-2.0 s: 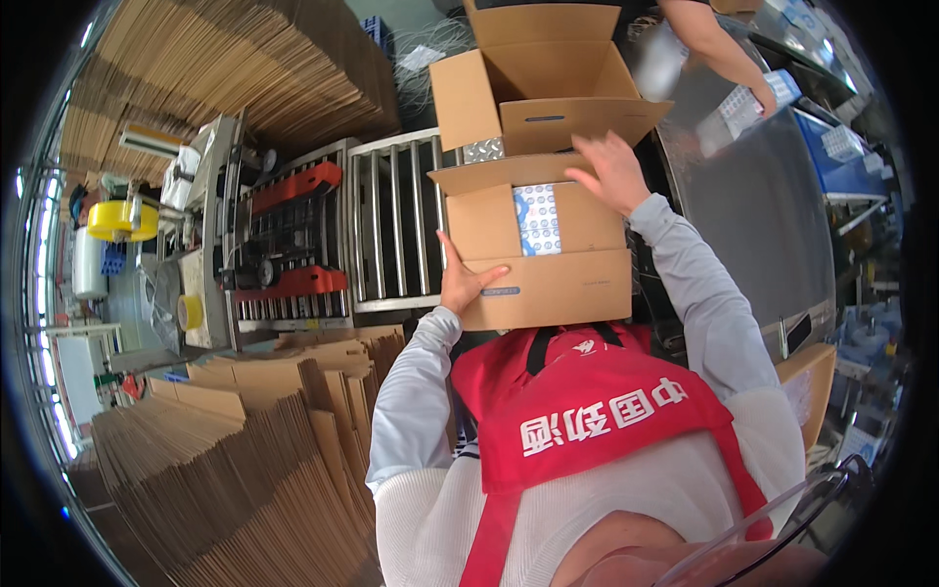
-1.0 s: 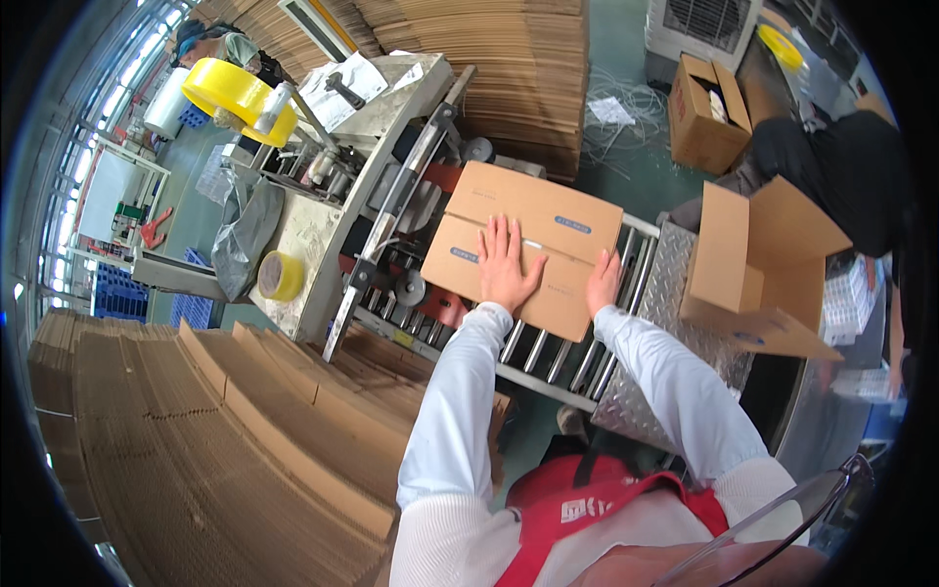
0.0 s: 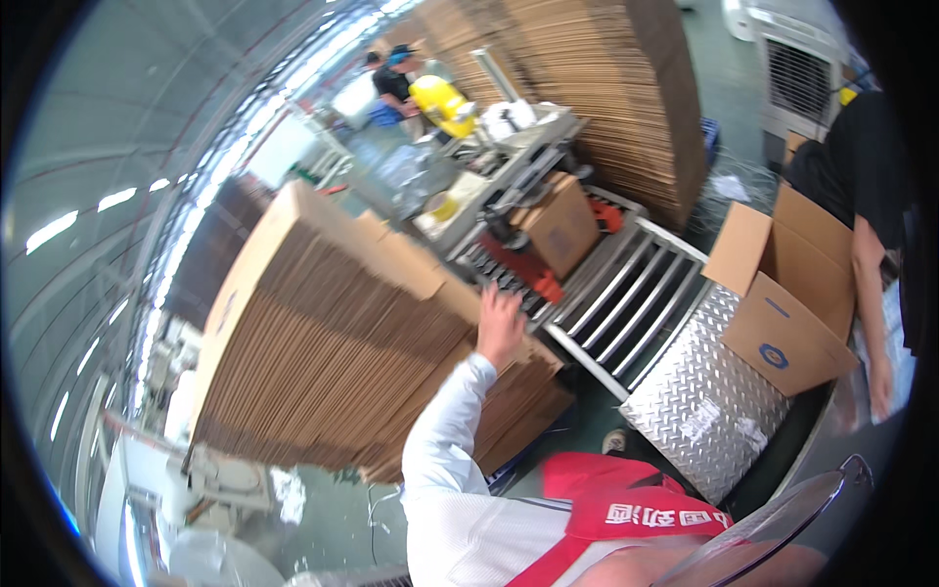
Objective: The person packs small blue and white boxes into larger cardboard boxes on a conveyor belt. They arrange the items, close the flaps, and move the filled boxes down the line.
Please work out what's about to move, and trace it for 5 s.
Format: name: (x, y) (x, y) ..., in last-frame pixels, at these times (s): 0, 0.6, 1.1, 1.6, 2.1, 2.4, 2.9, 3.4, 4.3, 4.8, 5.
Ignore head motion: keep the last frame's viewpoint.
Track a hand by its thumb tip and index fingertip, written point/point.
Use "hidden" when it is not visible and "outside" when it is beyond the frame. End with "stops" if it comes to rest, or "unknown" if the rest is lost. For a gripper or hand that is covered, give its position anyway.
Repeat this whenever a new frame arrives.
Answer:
brown cardboard box: (246, 286) (223, 331) (570, 226) (707, 384) (709, 404) (719, 411) (677, 384) (686, 346) (690, 400) (725, 411) (733, 419)
left hand: (518, 320)/(516, 300) (274, 255)/(269, 249) (783, 88)/(705, 56) (640, 278)/(595, 242) (707, 382)/(710, 309) (673, 445)/(684, 396) (651, 355)/(667, 312) (593, 291)/(602, 303) (625, 345)/(629, 348) (658, 364)/(658, 364) (661, 365)/(659, 365)
right hand: (720, 491)/(715, 498) (720, 480)/(719, 481) (692, 406)/(730, 369) (755, 481)/(775, 485) (758, 430)/(792, 424) (759, 415)/(785, 373) (779, 385)/(772, 394) (714, 393)/(729, 382) (736, 457)/(745, 463) (766, 475)/(772, 487) (772, 472)/(775, 481)

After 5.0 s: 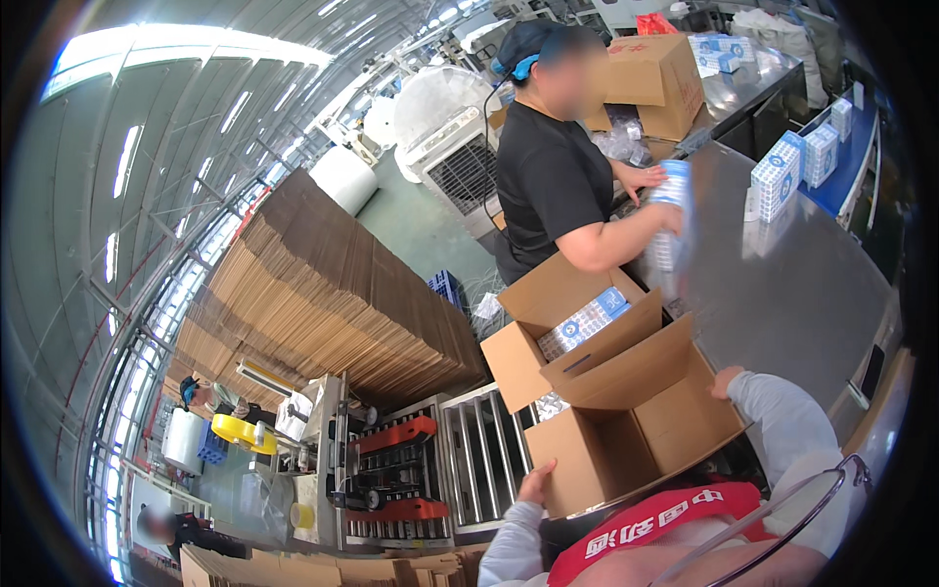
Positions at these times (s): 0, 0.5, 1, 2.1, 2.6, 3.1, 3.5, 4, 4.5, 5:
brown cardboard box: (634, 423) (641, 426) (644, 431) (630, 444) (649, 431) (637, 450) stops
blue and white tissue pack: hidden hidden hidden (779, 191) (785, 193) (772, 271) (759, 296) (773, 276) (746, 297) (640, 485)
blue and white tissue pack: hidden hidden hidden (851, 105) (851, 105) (851, 105) (851, 105) (851, 105) (794, 165) (741, 240)
left hand: (552, 462)/(554, 462) (656, 433)/(634, 406) (678, 463)/(665, 454) (653, 472)/(638, 457) (662, 455)/(648, 439) (743, 358)/(733, 324) (749, 350)/(750, 306) (757, 332)/(729, 277) (732, 382)/(687, 333) (638, 505)/(644, 457)
right hand: (708, 389)/(720, 385) (703, 394)/(712, 392) (711, 391)/(724, 383) (687, 416)/(697, 420) (742, 224)/(743, 219) (748, 347)/(739, 331) (774, 246)/(768, 251) (780, 242)/(778, 231) (741, 235)/(743, 185) (729, 327)/(703, 289)

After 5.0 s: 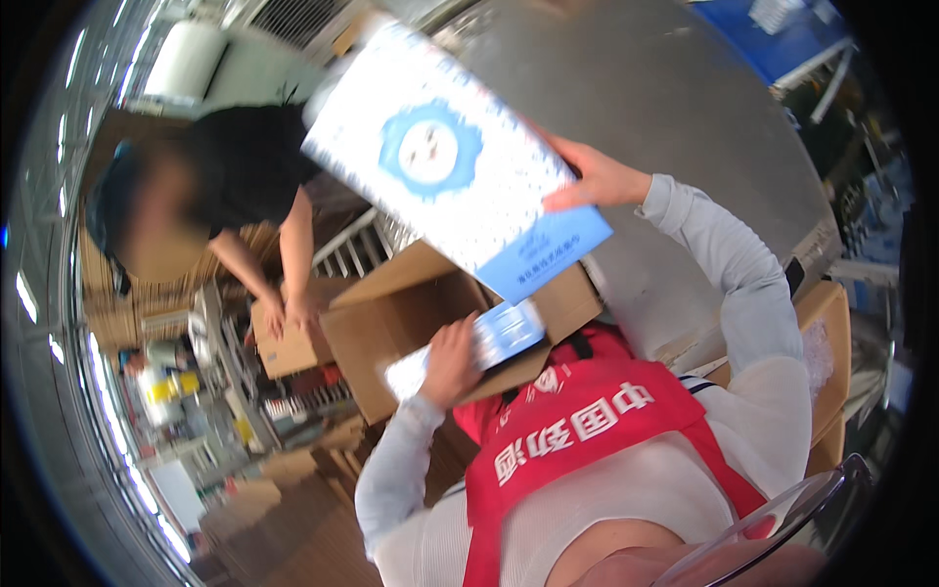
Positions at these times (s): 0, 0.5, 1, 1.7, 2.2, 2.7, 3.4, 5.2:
blue and white tissue pack: (467, 349) hidden hidden hidden hidden (492, 302) stops
blue and white tissue pack: (455, 161) (492, 319) (497, 313) (472, 282) stops
blue and white tissue pack: (775, 12) (775, 12) (775, 12) (611, 167) (583, 254) (451, 262) (459, 242) (440, 262)
left hand: (477, 363)/(474, 314) (514, 362)/(506, 335) (507, 325)/(500, 307) (607, 185)/(584, 115) (511, 306)/(505, 237) (464, 277)/(471, 244) (488, 273)/(474, 237) (478, 261)/(491, 253)
right hand: (547, 199)/(518, 137) (530, 314)/(493, 289) (632, 104)/(617, 74) (768, 283)/(789, 278) (703, 380)/(729, 371) (711, 386)/(730, 371) (756, 406)/(767, 398) (509, 293)/(509, 279)

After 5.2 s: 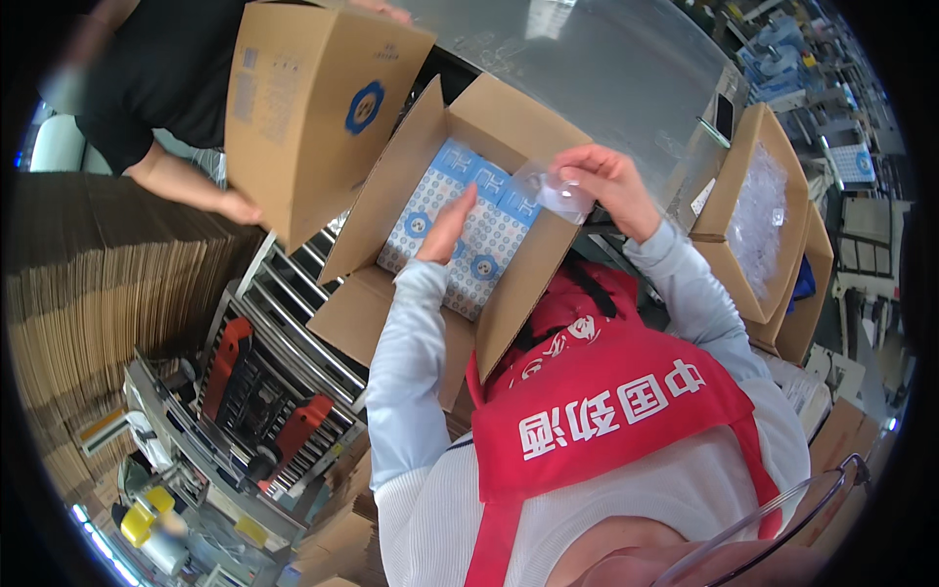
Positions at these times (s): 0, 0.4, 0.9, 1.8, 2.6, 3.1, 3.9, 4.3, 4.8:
small clear plastic packet: (555, 192) (420, 178) hidden hidden hidden hidden hidden hidden hidden
blue and white tissue pack: outside outside outside (527, 8) (527, 76) (534, 68) (541, 58) (545, 50) (534, 74)
blue and white tissue pack: hidden hidden outside outside (600, 37) (599, 40) (612, 26) (619, 18) (606, 25)
blue and white tissue pack: hidden hidden hidden outside outside outside outside outside (635, 17)
left hand: (475, 191)/(471, 191) (412, 166)/(423, 157) (453, 229)/(439, 206) (547, 28)/outside (598, 60)/(576, 29) (607, 53)/(583, 29) unknown
right hand: (567, 175)/(556, 163) (768, 170)/(773, 163) (629, 53)/(623, 21) outside (627, 89)/(621, 61) (629, 69)/(623, 40) outside outside (644, 72)/(637, 43)

